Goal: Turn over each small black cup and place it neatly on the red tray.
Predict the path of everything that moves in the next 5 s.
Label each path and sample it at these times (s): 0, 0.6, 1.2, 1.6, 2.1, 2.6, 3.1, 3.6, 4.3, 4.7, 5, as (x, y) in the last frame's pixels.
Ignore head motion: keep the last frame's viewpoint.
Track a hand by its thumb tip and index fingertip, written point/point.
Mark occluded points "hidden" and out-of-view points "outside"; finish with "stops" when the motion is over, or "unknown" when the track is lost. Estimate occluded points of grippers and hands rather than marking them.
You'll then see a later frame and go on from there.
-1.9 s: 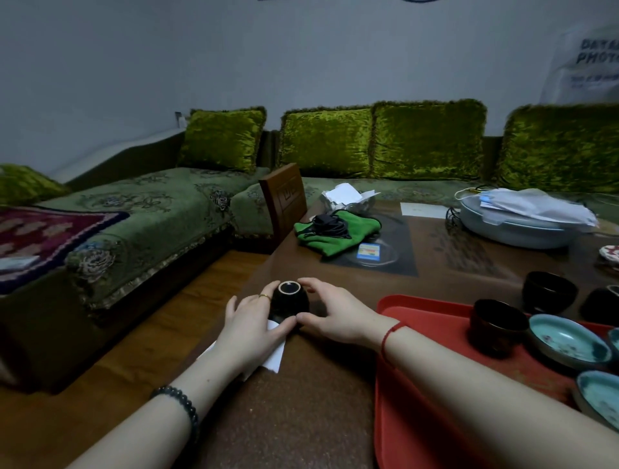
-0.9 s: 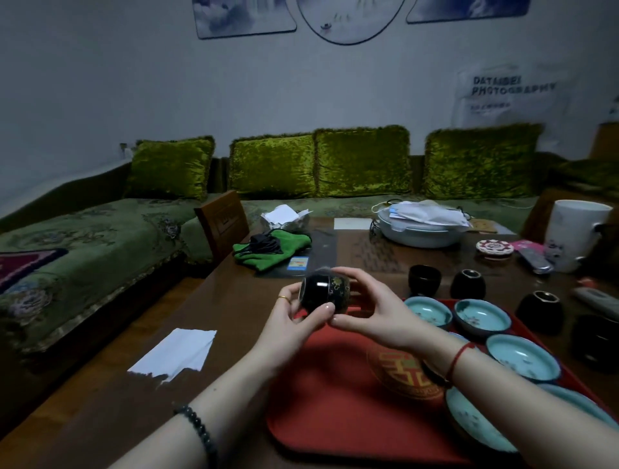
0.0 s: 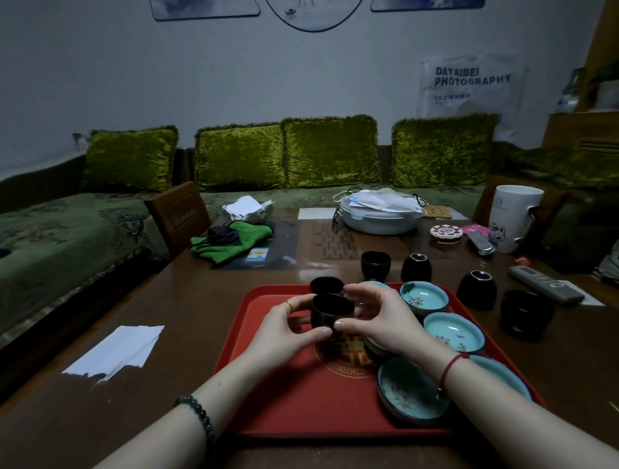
small black cup: (526, 312) (526, 312) (526, 312) (526, 312) (526, 312) (524, 302) (471, 266) (365, 301) (336, 364) (338, 370) (338, 373)
left hand: (329, 334)/(324, 296) (324, 340)/(320, 308) (359, 318)/(346, 274) (464, 315)/(452, 275) (517, 325)/(494, 291) (517, 309)/(500, 292) (468, 281)/(453, 255) (361, 329)/(352, 298) (335, 395)/(326, 369) (334, 401)/(325, 372) (325, 361)/(320, 347)
right hand: (331, 326)/(340, 285) (332, 332)/(339, 288) (376, 300)/(374, 271) (492, 300)/(492, 270) (534, 314)/(541, 280) (530, 309)/(531, 278) (473, 279)/(479, 241) (369, 319)/(372, 271) (337, 386)/(338, 333) (338, 393)/(337, 338) (348, 364)/(340, 322)

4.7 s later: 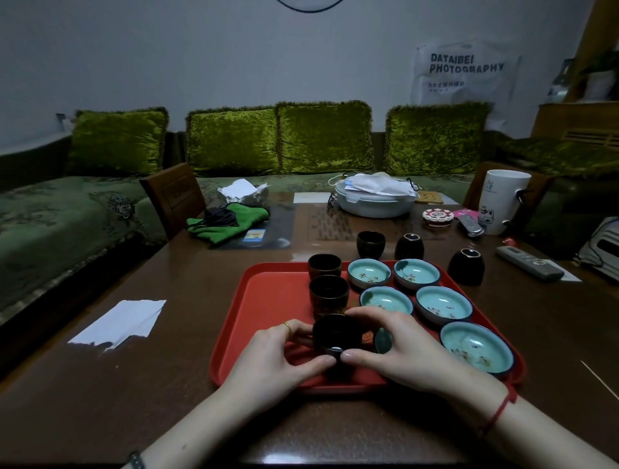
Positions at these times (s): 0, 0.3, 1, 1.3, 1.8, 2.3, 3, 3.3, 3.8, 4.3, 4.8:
small black cup: (370, 245) (370, 245) (370, 245) (370, 245) (371, 242) (346, 216) (283, 240) (279, 255) (277, 266) stops
left hand: (335, 361)/(325, 337) (326, 324)/(320, 314) (359, 245)/(346, 231) (362, 243)/(351, 231) (365, 249)/(359, 243) (341, 226)/(337, 214) (277, 250)/(275, 232) (273, 265)/(272, 247) (270, 275)/(271, 260) (281, 256)/(272, 233) (370, 248)/(362, 228)
right hand: (338, 353)/(336, 306) (348, 327)/(340, 291) (376, 240)/(378, 216) (367, 239)/(370, 216) (365, 253)/(367, 223) (339, 234)/(344, 197) (284, 258)/(284, 223) (279, 271)/(280, 239) (276, 279)/(278, 250) (300, 256)/(300, 229) (400, 243)/(401, 217)

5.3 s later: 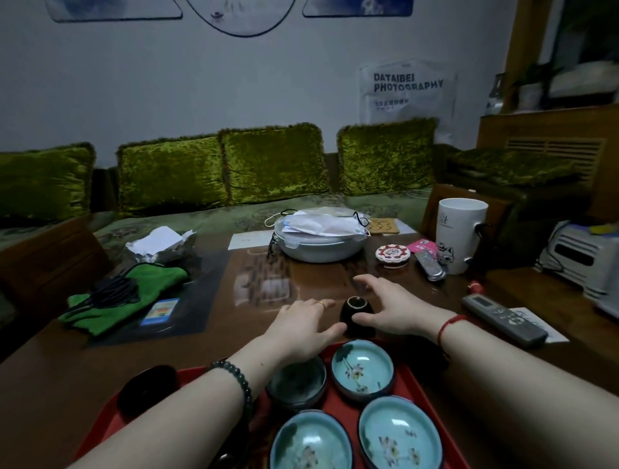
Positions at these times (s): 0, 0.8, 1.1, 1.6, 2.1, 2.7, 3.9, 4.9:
small black cup: (357, 315) (352, 295) (314, 307) (157, 376) (98, 455) outside stops
left hand: (346, 324)/(333, 297) (328, 310)/(317, 288) (304, 327)/(311, 307) (149, 410)/(157, 353) outside/(100, 424) outside/(117, 443) (370, 408)/(349, 344) (441, 354)/(414, 322)
right hand: (349, 316)/(350, 275) (332, 313)/(345, 275) (303, 331)/(307, 272) (144, 426)/(159, 316) outside/(101, 391) outside/(117, 421) (383, 359)/(382, 305) (427, 354)/(428, 313)

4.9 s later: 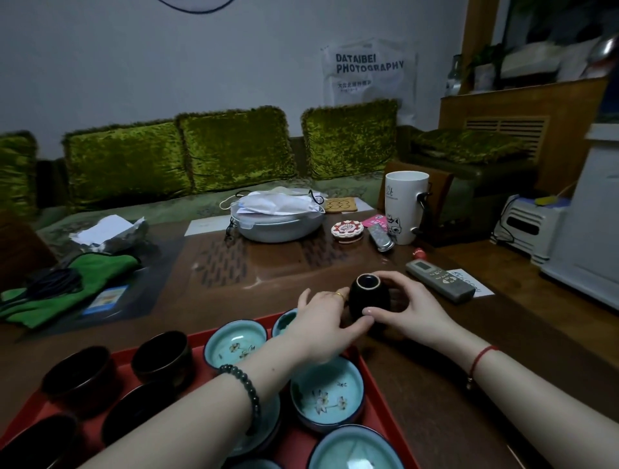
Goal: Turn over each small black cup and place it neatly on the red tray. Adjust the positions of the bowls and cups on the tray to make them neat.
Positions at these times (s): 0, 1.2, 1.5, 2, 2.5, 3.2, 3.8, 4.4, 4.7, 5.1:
small black cup: (368, 296) (16, 410) outside outside outside outside stops
turquoise floral bowl: (285, 324) (285, 324) (285, 324) (285, 324) (285, 324) (285, 324) (285, 324) (300, 333) (301, 331) (296, 335)
left hand: (373, 311)/(354, 286) outside/(0, 373) outside outside outside outside/(9, 411) (233, 355)/(231, 313) (248, 358)/(231, 314) (250, 356)/(233, 310) (243, 421)/(239, 344)
right hand: (363, 313)/(366, 276) outside/(50, 346) outside outside outside outside/(53, 393) (297, 354)/(304, 297) (288, 354)/(300, 293) (286, 352)/(299, 292) (305, 394)/(308, 318)

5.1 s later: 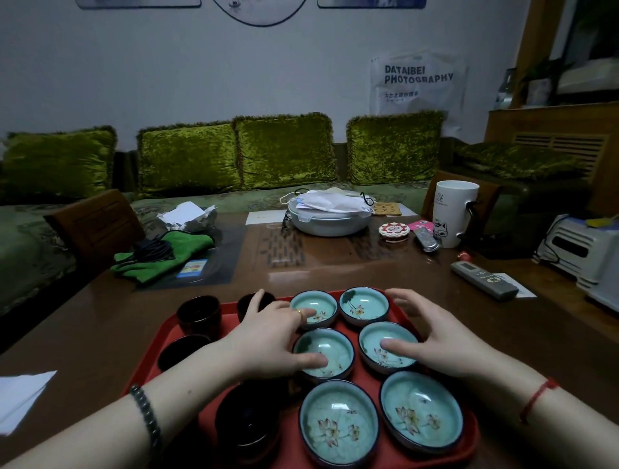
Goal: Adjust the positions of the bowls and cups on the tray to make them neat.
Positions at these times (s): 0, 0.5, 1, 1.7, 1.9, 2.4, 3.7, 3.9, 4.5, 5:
small black cup: (253, 306) (253, 306) (253, 306) (253, 306) (253, 306) (253, 306) (250, 308) (242, 309) (224, 311) (224, 311)
small black cup: (199, 315) (199, 315) (199, 315) (199, 315) (199, 315) (199, 315) (200, 314) (201, 314) (187, 315) (187, 315)
turquoise floral bowl: (339, 423) (339, 423) (339, 423) (340, 425) (339, 426) (337, 419) (291, 423) stops
turquoise floral bowl: (421, 410) (421, 410) (421, 410) (421, 412) (420, 412) (417, 413) (373, 418) stops
left hand: (328, 358)/(317, 306) (321, 374)/(317, 316) (318, 366)/(314, 313) (352, 465)/(338, 348) (351, 466)/(333, 352) (349, 445)/(326, 346) (201, 325)/(198, 290) (202, 324)/(198, 290) (178, 322)/(180, 289) (183, 372)/(186, 320)
right hand: (377, 344)/(378, 290) (371, 361)/(375, 300) (368, 360)/(373, 301) (413, 463)/(407, 351) (406, 455)/(406, 350) (401, 455)/(408, 357) (255, 322)/(247, 280) (248, 323)/(242, 280) (249, 308)/(249, 270) (250, 368)/(243, 307)

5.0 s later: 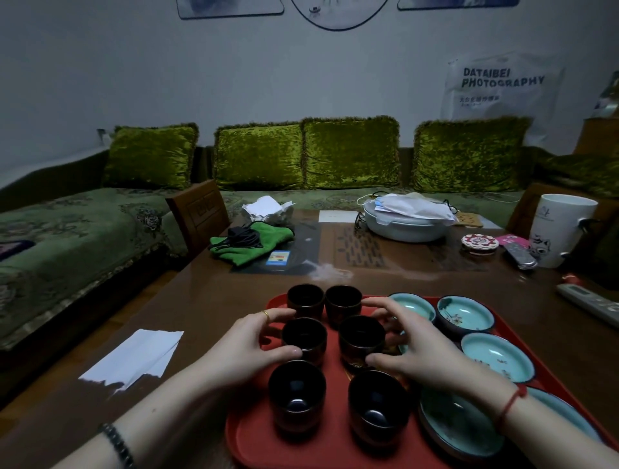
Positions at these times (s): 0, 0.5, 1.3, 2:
small black cup: (362, 340) (347, 333) stops
small black cup: (378, 406) (378, 406) (378, 406) (355, 377)
small black cup: (297, 395) (297, 395) (297, 395) (301, 374)
left hand: (302, 350)/(299, 303) (303, 340)/(296, 296) (298, 445)/(294, 352) (303, 400)/(293, 340)
right hand: (362, 358)/(356, 299) (346, 348)/(347, 292) outside/(375, 352) (346, 406)/(353, 323)

